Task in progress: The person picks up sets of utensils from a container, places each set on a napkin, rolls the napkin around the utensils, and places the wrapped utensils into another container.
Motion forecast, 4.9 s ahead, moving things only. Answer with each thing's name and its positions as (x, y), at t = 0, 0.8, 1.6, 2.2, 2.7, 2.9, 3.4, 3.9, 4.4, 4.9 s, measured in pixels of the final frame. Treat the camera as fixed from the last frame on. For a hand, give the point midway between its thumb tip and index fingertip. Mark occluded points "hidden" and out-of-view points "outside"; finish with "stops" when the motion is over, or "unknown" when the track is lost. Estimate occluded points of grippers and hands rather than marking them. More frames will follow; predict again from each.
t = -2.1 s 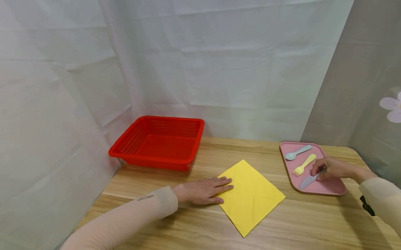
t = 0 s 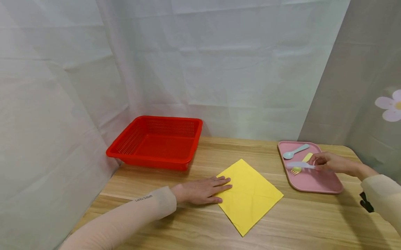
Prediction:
grey-blue plastic knife: (309, 166) (307, 161) (297, 162) (287, 160) (274, 159) (273, 160) (267, 160) (260, 161) (252, 161) (248, 163)
right hand: (307, 168) (304, 163) (291, 163) (282, 161) (268, 160) (266, 160) (261, 162) (253, 163) (245, 163) (240, 165)

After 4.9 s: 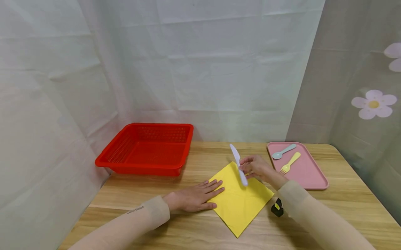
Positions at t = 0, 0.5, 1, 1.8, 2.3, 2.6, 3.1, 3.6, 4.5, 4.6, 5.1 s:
grey-blue plastic knife: (239, 165) (234, 167) (230, 171) (228, 173) stops
right hand: (232, 167) (227, 168) (223, 173) (222, 175) (222, 176) (222, 176) (222, 177) (222, 176) (226, 171) (228, 170) (234, 166)

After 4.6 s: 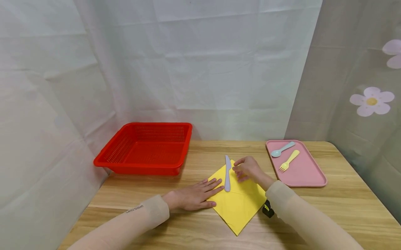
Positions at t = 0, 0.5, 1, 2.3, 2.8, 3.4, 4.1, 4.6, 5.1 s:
right hand: (227, 169) (233, 164) (243, 160) (277, 155) (284, 159) (286, 156) (285, 156) (286, 159) (287, 159)

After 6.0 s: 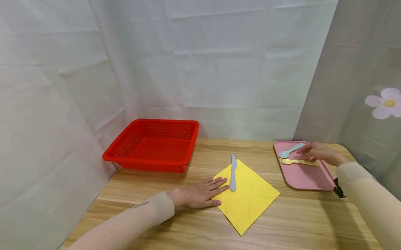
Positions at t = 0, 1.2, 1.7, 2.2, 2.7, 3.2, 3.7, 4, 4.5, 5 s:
yellow plastic fork: (300, 162) (300, 164) (301, 164) (302, 164) (303, 164) (304, 160) (301, 155) (295, 155) (286, 153) (279, 154)
right hand: (293, 156) (294, 163) (295, 164) (295, 164) (296, 162) (298, 159) (293, 155) (287, 154) (278, 153) (272, 153)

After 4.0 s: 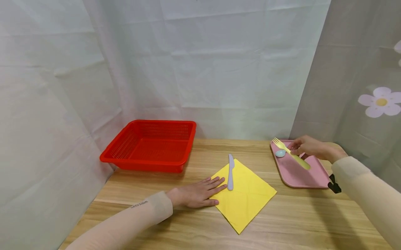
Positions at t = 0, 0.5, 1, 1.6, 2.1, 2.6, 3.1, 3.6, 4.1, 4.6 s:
yellow plastic fork: (291, 153) (282, 152) (276, 153) (272, 154) (265, 154) (261, 154) (256, 155) (254, 154) (249, 157) (244, 163)
right hand: (284, 152) (275, 152) (269, 152) (264, 154) (258, 153) (254, 153) (249, 154) (247, 154) (241, 156) (237, 161)

